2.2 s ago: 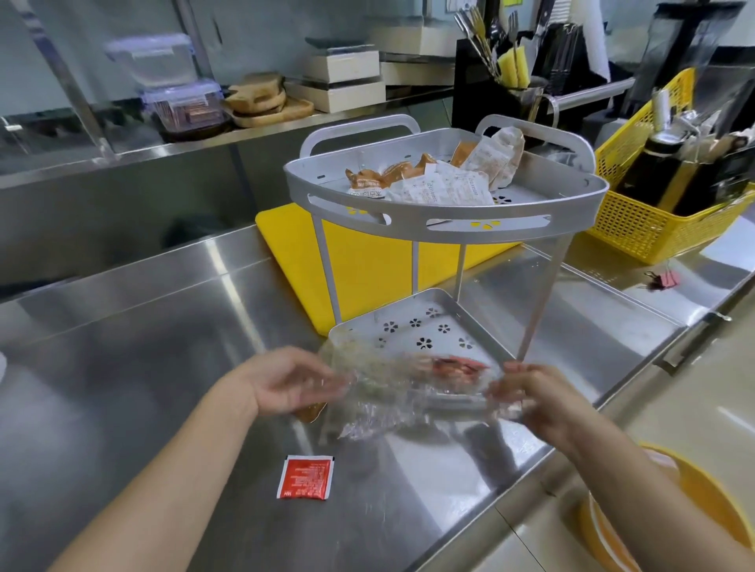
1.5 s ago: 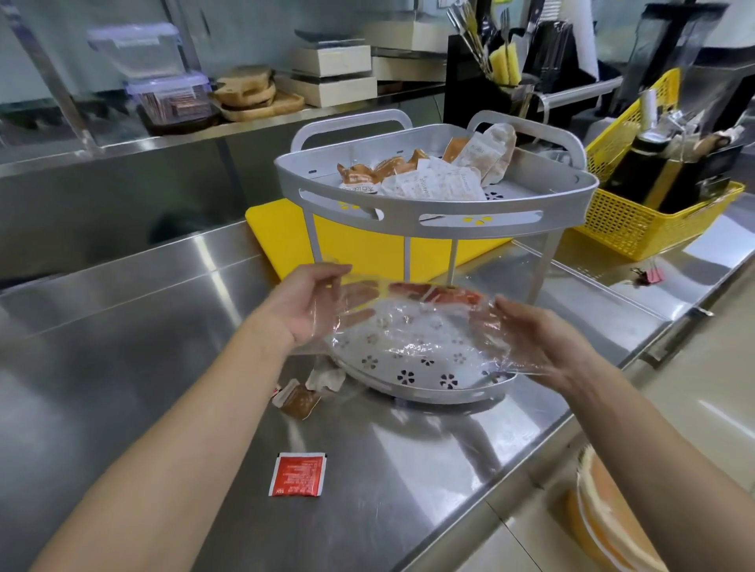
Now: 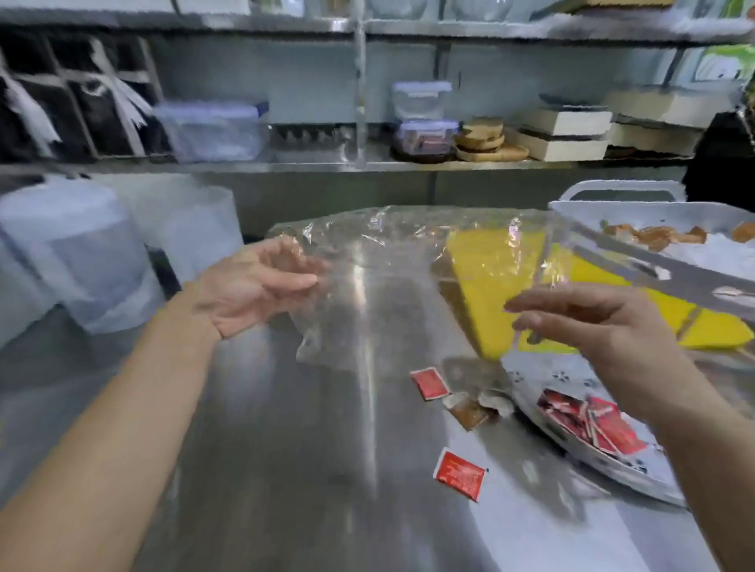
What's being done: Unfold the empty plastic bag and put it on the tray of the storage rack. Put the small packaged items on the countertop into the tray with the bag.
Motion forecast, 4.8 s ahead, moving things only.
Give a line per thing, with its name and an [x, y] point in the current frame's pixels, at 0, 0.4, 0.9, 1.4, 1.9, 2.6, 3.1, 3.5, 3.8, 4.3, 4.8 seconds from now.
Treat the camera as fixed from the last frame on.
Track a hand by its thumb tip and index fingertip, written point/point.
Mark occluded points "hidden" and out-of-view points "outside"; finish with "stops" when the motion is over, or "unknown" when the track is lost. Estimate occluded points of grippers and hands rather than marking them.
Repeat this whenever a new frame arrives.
clear plastic bag: [413, 281] [175, 373] [73, 507] [110, 456] stops
red sauce packet: [429, 383] [429, 383] [429, 383] [429, 383] [429, 383] [429, 383] [421, 382] [449, 372] [473, 363] hidden hidden
left hand: [318, 293]/[302, 265] [69, 383]/[58, 389] outside outside [364, 408]/[355, 373] [404, 430]/[396, 396] [398, 431]/[389, 410] [398, 431]/[389, 411] [412, 419]/[396, 391] [465, 435]/[448, 397] [462, 447]/[441, 428]
right hand: [519, 319]/[508, 312] [262, 391]/[259, 390] [171, 495]/[170, 492] [185, 467]/[208, 452] [419, 430]/[431, 411] [452, 490]/[458, 469] [429, 389]/[431, 386] [433, 388]/[427, 381] [483, 381]/[474, 355] [542, 409]/[559, 390] [495, 407]/[498, 410]

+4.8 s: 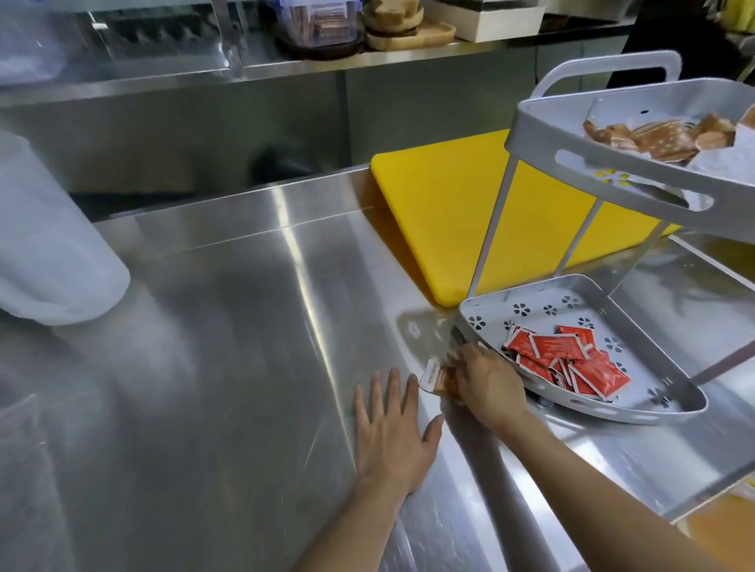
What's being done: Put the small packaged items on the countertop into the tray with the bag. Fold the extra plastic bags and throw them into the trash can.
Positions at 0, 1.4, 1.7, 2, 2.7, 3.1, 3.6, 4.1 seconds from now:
clear plastic bag: [26, 495] [26, 495] [26, 495] [26, 495] outside outside [110, 568] [117, 562]
flat clear plastic bag: [26, 495] [26, 495] [26, 495] [26, 495] outside outside [110, 568] [117, 562]
left hand: [436, 421]/[408, 398] [441, 414]/[411, 368] [404, 408]/[391, 370] [221, 425]/[203, 390] outside outside outside outside
right hand: [465, 367]/[468, 368] [675, 133]/[696, 167] [637, 113]/[673, 90] [280, 324]/[295, 293] [35, 551]/[61, 523] [102, 528]/[106, 524] [181, 496]/[172, 495] [176, 476]/[184, 489]

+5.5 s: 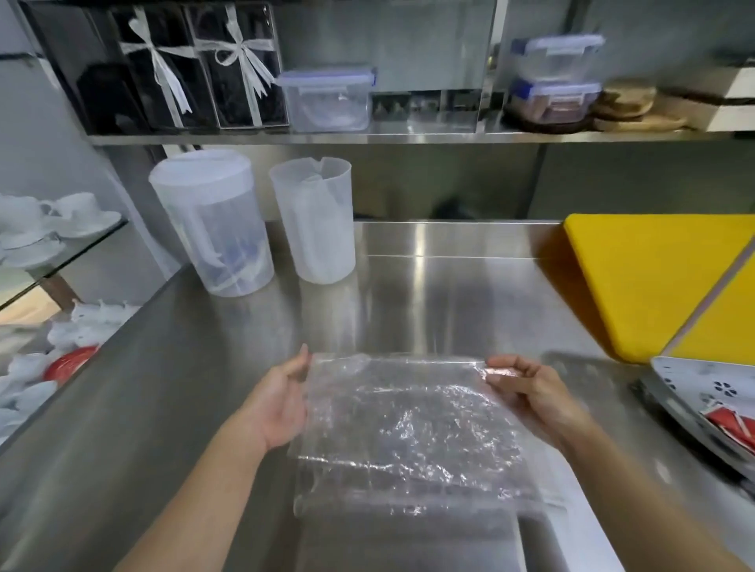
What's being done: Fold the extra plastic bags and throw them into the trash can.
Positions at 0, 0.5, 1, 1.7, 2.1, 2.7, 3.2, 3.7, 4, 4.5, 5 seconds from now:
clear plastic bag: [410, 430] [445, 409] [455, 375] [450, 384] [461, 402] [483, 482] [455, 404] [464, 419] [472, 426] [505, 471] [592, 521]
flat clear plastic bag: [410, 430] [445, 409] [455, 375] [450, 384] [461, 402] [483, 482] [455, 404] [464, 419] [472, 426] [505, 471] [592, 521]
left hand: [324, 353]/[345, 359] [404, 334]/[411, 308] [329, 266]/[358, 279] [417, 386]/[408, 378] [394, 377]/[401, 373] [462, 453]/[469, 411] [447, 375]/[431, 371] [442, 420]/[430, 387] [444, 418]/[435, 385] [433, 432]/[454, 433] [569, 541]/[550, 483]
right hand: [485, 383]/[486, 365] [487, 370]/[483, 316] [495, 363]/[497, 348] [499, 387]/[492, 373] [516, 398]/[513, 386] [514, 411]/[492, 420] [463, 387]/[486, 346] [486, 408]/[488, 405] [492, 430]/[489, 414] [533, 453]/[549, 448] [632, 503]/[621, 497]

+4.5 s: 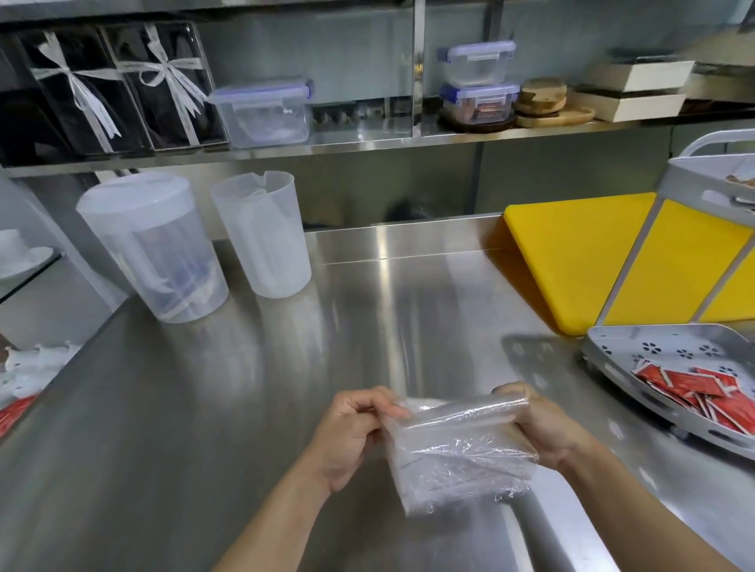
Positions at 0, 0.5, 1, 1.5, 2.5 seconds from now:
clear plastic bag: [458, 452] [538, 486] outside outside outside
flat clear plastic bag: [458, 452] [538, 486] outside outside outside
left hand: [393, 427]/[407, 423] [520, 507]/[505, 457] outside/[721, 533] outside outside
right hand: [485, 431]/[496, 424] [577, 462]/[565, 458] outside outside outside

